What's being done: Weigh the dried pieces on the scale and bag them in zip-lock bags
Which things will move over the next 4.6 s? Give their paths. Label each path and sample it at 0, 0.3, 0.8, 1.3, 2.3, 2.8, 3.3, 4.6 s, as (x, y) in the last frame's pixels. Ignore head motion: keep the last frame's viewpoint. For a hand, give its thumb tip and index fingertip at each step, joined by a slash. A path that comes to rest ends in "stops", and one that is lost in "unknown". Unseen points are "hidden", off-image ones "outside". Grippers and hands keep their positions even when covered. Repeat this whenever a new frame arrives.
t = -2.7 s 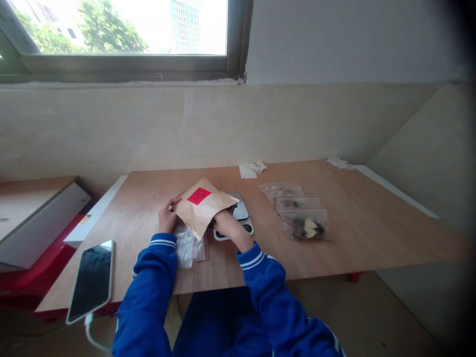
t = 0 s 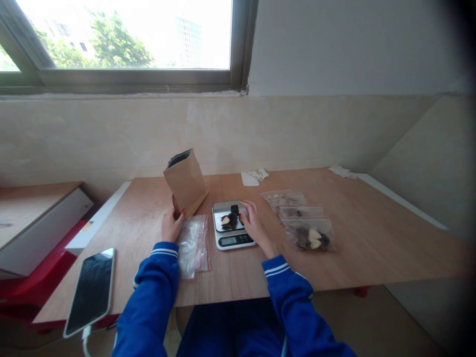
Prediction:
brown paper pouch with red label: (186, 183) (186, 183) (186, 184) (187, 184) (205, 202) (208, 210) (206, 209) (190, 184)
right hand: (244, 211)/(240, 204) (234, 226)/(234, 208) (232, 226)/(231, 211) (219, 210)/(221, 205) (211, 204)/(207, 207) unknown

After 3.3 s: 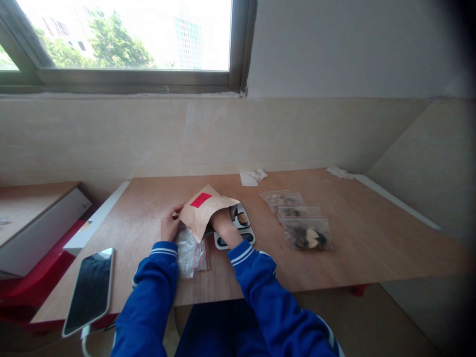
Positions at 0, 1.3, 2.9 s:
brown paper pouch with red label: (205, 209) (189, 184) (183, 184)
left hand: (184, 215)/(185, 207) (185, 211)/(185, 210) (177, 210)/(175, 210)

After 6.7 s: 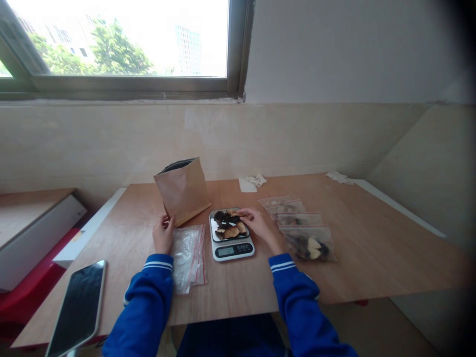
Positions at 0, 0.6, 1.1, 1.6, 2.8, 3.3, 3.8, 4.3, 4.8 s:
clear zip-lock bag with red seal: (187, 257) (187, 257) (187, 257) (187, 257) (187, 257) (183, 253) (193, 256) (195, 254) (191, 231)
filled zip-lock bag of dark and pale pieces: (310, 246) (310, 246) (310, 246) hidden (318, 252) stops
left hand: (175, 217)/(172, 216) (160, 227)/(162, 224) (189, 260)/(188, 259) (187, 259)/(188, 260) (188, 259)/(188, 259) (192, 262)/(191, 262) (194, 263)/(192, 259) (175, 255)/(173, 254) (184, 222)/(187, 227)
right hand: (242, 217)/(238, 213) (267, 241)/(261, 239) (267, 239)/(259, 238) unknown

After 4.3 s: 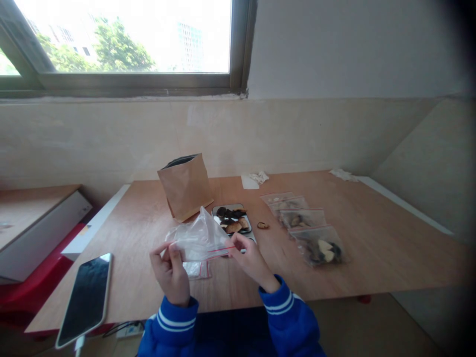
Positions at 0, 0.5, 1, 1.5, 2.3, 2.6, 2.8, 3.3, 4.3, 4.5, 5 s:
clear zip-lock bag with red seal: (199, 239) (196, 223) (199, 232) (201, 233) (197, 233) stops
handful of dark dried peel pieces: (230, 214) (230, 214) (230, 214) (229, 214) (228, 214) (222, 214) (221, 207) (202, 216) (203, 232) (203, 232) (198, 228)
handful of tan dried peel pieces: (235, 227) (234, 227) (245, 225) (230, 211) hidden hidden hidden hidden hidden hidden (201, 231)
left hand: (178, 247)/(176, 247) (187, 216)/(190, 221) (188, 228)/(195, 229) (190, 230)/(196, 231) (184, 232)/(191, 234) (185, 231)/(192, 233) (185, 231)/(192, 231) (186, 230)/(192, 231) (185, 229)/(190, 232) (185, 229)/(190, 232) (181, 230)/(186, 232)
right hand: (224, 243)/(228, 254) (237, 222)/(242, 216) (244, 222)/(247, 217) (226, 211)/(230, 205) (213, 222)/(215, 211) (214, 216)/(216, 215) (215, 206)/(217, 208) (201, 200)/(201, 204) (228, 214)/(228, 209) (204, 218)/(203, 210) (213, 234)/(216, 221)

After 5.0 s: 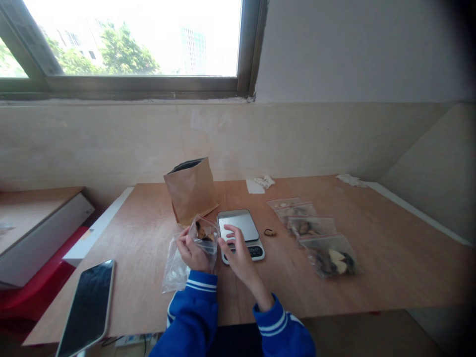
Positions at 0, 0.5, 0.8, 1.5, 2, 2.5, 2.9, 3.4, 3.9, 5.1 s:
clear zip-lock bag with red seal: (205, 240) (225, 251) (237, 256) (241, 254) (246, 257) (244, 261) stops
handful of dark dried peel pieces: (204, 234) (227, 257) (237, 262) (240, 259) (250, 265) stops
handful of tan dried peel pieces: (207, 238) (219, 251) (225, 256) (236, 250) (245, 252) (236, 264) stops
left hand: (186, 236)/(192, 238) (205, 246)/(200, 240) (211, 242)/(215, 244) (220, 250)/(225, 245) (219, 249)/(225, 245) (218, 249)/(222, 250) (219, 249)/(219, 249) (220, 251)/(220, 251) (225, 252)/(223, 251) (229, 254)/(227, 252)
right hand: (220, 241)/(223, 228) (242, 245)/(232, 240) (265, 248)/(248, 242) (262, 248)/(250, 241) (276, 246)/(260, 243) (272, 246)/(265, 245) (275, 247)/(266, 245) (276, 248)/(269, 247) (270, 249)/(268, 246) (266, 250)/(262, 248)

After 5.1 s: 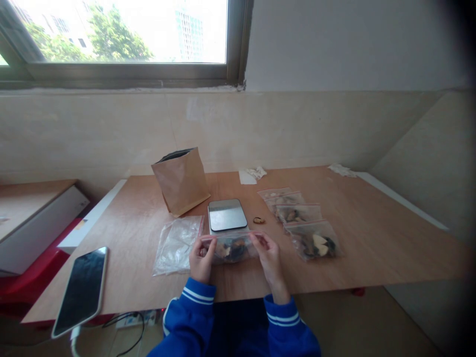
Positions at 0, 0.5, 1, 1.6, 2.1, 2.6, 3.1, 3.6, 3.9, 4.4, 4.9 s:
clear zip-lock bag with red seal: (232, 248) (232, 248) (231, 250) (232, 251) (231, 253) (231, 253) (231, 256) (230, 256) (230, 258) (227, 257) (232, 257)
handful of dark dried peel pieces: (236, 252) (235, 252) (234, 255) (235, 256) (234, 258) (234, 258) (234, 261) (233, 261) (233, 263) (229, 262) (239, 262)
handful of tan dried peel pieces: (225, 249) (226, 250) (226, 253) (226, 254) (225, 257) stops
left hand: (216, 240)/(215, 239) (215, 241)/(215, 240) (219, 242)/(218, 240) (219, 242)/(217, 242) (222, 244)/(222, 244) (224, 245)/(224, 244) (226, 246)/(225, 247) (226, 248)/(226, 246) (227, 248)/(226, 249) (226, 248)/(224, 249) (218, 242)/(223, 244)
right hand: (252, 236)/(249, 235) (251, 237)/(248, 236) (246, 239)/(244, 238) (246, 239)/(245, 239) (241, 242)/(240, 240) (241, 244)/(240, 240) (237, 246)/(235, 246) (235, 245)/(234, 247) (232, 247)/(231, 247) (228, 246)/(228, 248) (247, 238)/(242, 241)

